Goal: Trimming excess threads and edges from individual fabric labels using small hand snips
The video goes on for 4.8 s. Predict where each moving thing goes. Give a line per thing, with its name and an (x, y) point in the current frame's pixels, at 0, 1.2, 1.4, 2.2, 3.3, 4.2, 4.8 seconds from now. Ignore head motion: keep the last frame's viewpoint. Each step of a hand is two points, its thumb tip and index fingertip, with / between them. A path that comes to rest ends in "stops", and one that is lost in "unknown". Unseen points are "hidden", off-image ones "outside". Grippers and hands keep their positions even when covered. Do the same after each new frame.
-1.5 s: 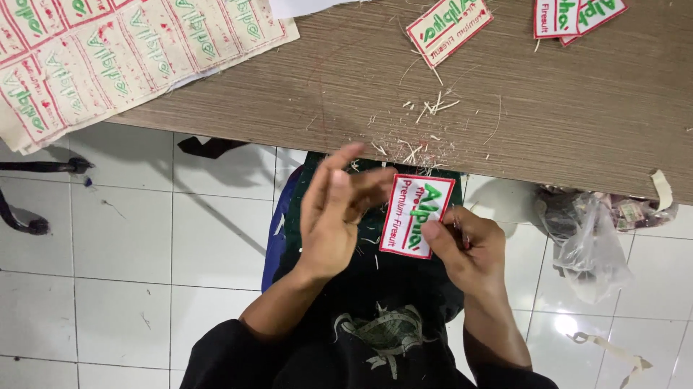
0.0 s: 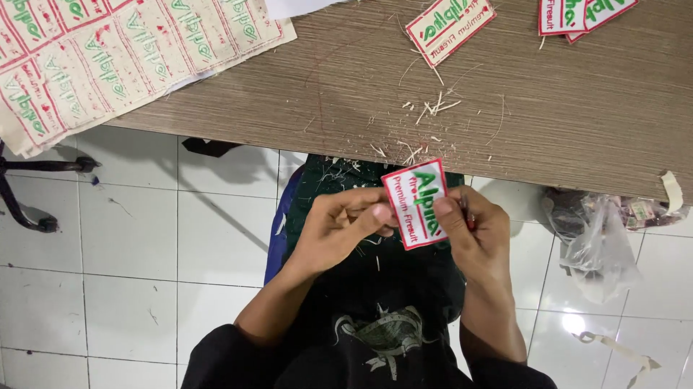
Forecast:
red-bordered Alpha fabric label: (418, 204) (400, 179) (399, 182) (392, 192) (396, 193) (393, 189) (398, 202)
small red thread snips: (468, 212) (430, 213) (430, 215) (423, 215) (419, 221) (418, 225) (465, 216)
left hand: (391, 212)/(401, 194) (378, 198)/(368, 173) (379, 197)/(371, 170) (384, 203)/(366, 165) (370, 194)/(373, 173) (367, 194)/(369, 183) (373, 200)/(375, 190)
right hand: (440, 197)/(436, 218) (418, 220)/(444, 209) (415, 219)/(443, 209) (407, 219)/(436, 209) (407, 220)/(428, 211) (409, 224)/(431, 215) (429, 227)/(452, 205)

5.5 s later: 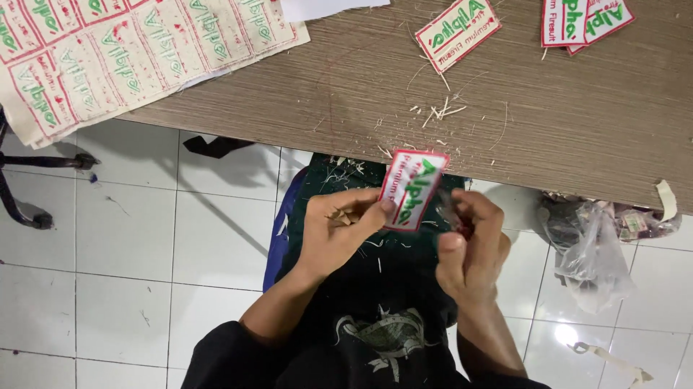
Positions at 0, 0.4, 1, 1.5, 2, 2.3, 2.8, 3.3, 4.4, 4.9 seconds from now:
red-bordered Alpha fabric label: (413, 191) (420, 202) (420, 210) (422, 210) (421, 207) (422, 204) (429, 211) (434, 201) (488, 171) (458, 169)
small red thread snips: (454, 215) (436, 217) (434, 224) (485, 205) (471, 207) (440, 219) (455, 211) (504, 195) (518, 174) (476, 180)
left hand: (396, 208)/(396, 194) (395, 213)/(399, 203) (393, 220)/(401, 213) (392, 221)/(401, 214) (400, 219)/(396, 192) (396, 210)/(398, 196) (399, 217)/(402, 202) (359, 184)/(371, 172) (415, 200)/(425, 192) (405, 156)/(431, 149)
right hand: (453, 231)/(456, 197) (419, 216)/(443, 204) (418, 217)/(436, 212) (450, 214)/(450, 200) (438, 205)/(440, 220) (416, 221)/(443, 210) (439, 212)/(461, 205) (466, 188)/(465, 201) (512, 178)/(472, 173) (442, 184)/(445, 174)

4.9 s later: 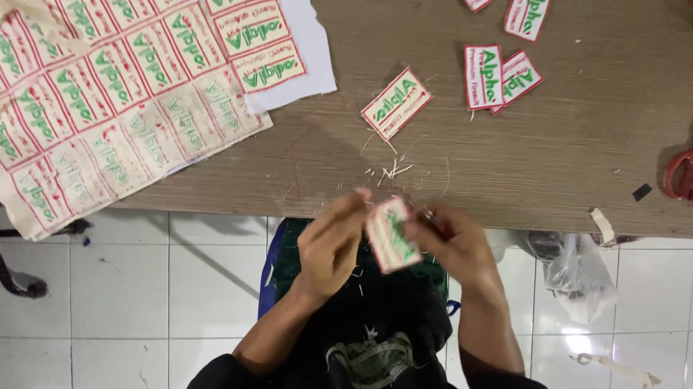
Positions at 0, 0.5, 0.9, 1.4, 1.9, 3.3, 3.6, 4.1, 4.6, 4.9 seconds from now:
red-bordered Alpha fabric label: (392, 234) (511, 57) stops
red-bordered Alpha fabric label: (396, 104) (395, 117) (421, 160) (414, 168) (411, 187) (422, 194) (411, 195) (416, 200) (401, 214) (399, 220)
small red thread snips: (432, 221) (499, 168) (458, 164) (454, 161) (465, 182) (464, 197) (453, 195) (457, 192) (447, 205) (477, 199)
left hand: (356, 220)/(376, 212) (419, 190)/(403, 143) (410, 210)/(424, 190) (380, 188)/(371, 145) (355, 132)/(372, 118) (424, 249)/(421, 242) (428, 232)/(422, 211) (407, 222)/(400, 198) (412, 210)/(405, 202) (410, 213)/(402, 204)
right hand: (403, 228)/(406, 218) (481, 162)/(461, 170) (438, 154)/(447, 140) (432, 159)/(449, 153) (445, 183)/(445, 181) (438, 183)/(442, 191) (426, 183)/(433, 191) (437, 183)/(435, 196) (428, 188)/(424, 203) (455, 184)/(448, 181)

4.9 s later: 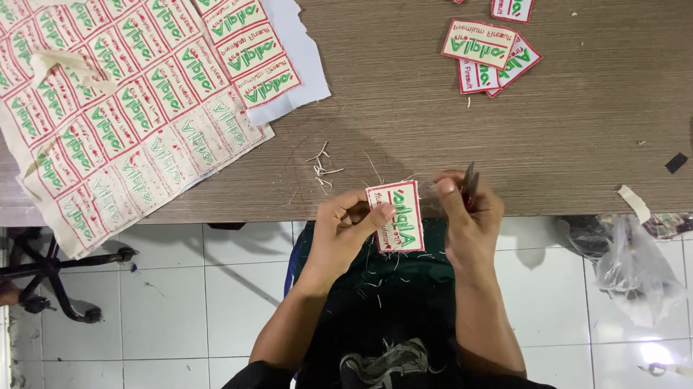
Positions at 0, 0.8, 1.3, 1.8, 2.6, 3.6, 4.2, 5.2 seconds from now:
red-bordered Alpha fabric label: (395, 217) (391, 216) (394, 208) (400, 217) (380, 212) (352, 194) (359, 201) (338, 199)
small red thread snips: (470, 189) (430, 222) (422, 256) (416, 271) (432, 228) hidden (424, 224) (419, 228)
left hand: (400, 208)/(394, 201) (388, 210)/(383, 187) (385, 212)/(390, 205) (389, 220)/(397, 213) (368, 207)/(357, 199) (363, 205)/(336, 184) (371, 214)/(343, 188) (358, 207)/(337, 191)
right hand: (445, 176)/(439, 174) (397, 225)/(406, 226) (406, 214)/(407, 213) (410, 237)/(406, 228) (389, 244)/(406, 218) (444, 219)/(426, 222) (416, 218)/(423, 219) (394, 238)/(395, 227)

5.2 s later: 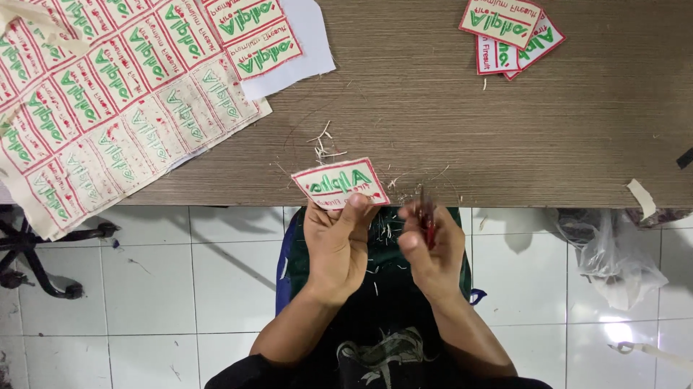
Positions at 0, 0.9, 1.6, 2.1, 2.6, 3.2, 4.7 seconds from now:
red-bordered Alpha fabric label: (341, 185) (362, 231) (365, 237) (368, 235) (388, 250) (394, 255) (351, 214)
small red thread snips: (427, 219) (425, 231) (428, 238) (426, 234) (414, 225) (418, 228) (424, 208)
left hand: (363, 195)/(340, 176) (382, 230)/(383, 225) (387, 241)/(389, 235) (393, 237)/(393, 233) (400, 244)/(398, 245) (405, 244)/(405, 251) (387, 228)/(382, 235)
right hand: (401, 229)/(400, 217) (432, 234)/(428, 222) (416, 233)/(424, 246) (422, 228)/(427, 243) (428, 225)/(412, 239) (427, 222)/(413, 241) (437, 214)/(406, 207)

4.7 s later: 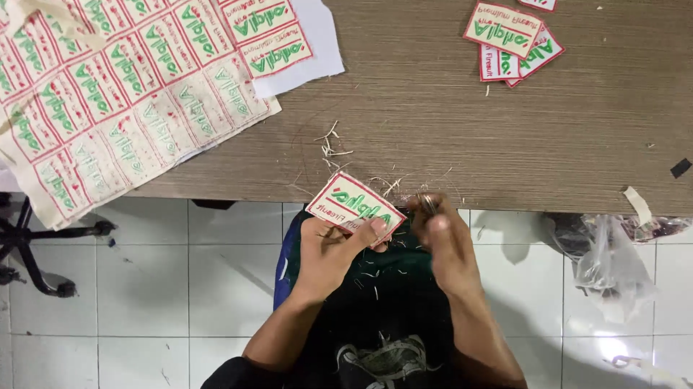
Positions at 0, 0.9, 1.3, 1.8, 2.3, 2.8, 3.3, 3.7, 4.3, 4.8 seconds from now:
red-bordered Alpha fabric label: (356, 210) (357, 215) (358, 214) (361, 218) (366, 221) (371, 225) (373, 229) (380, 238) (386, 242) (392, 242)
small red thread snips: (427, 206) (411, 225) (412, 224) (407, 220) (404, 218) (404, 220) stops
left hand: (390, 224)/(385, 231) (393, 232)/(385, 229) (394, 230)/(386, 229) (399, 232)/(391, 233) (401, 236)/(395, 236) (404, 242)/(398, 241) (387, 236)/(382, 224) (385, 238)/(381, 238) (396, 243)/(392, 247) (383, 225)/(384, 217)
right hand: (440, 212)/(408, 206) (422, 220)/(415, 253) (424, 218)/(416, 251) (420, 216)/(416, 248) (418, 217)/(410, 249) (420, 219)/(408, 247) (419, 220)/(412, 250) (411, 222)/(403, 248) stops

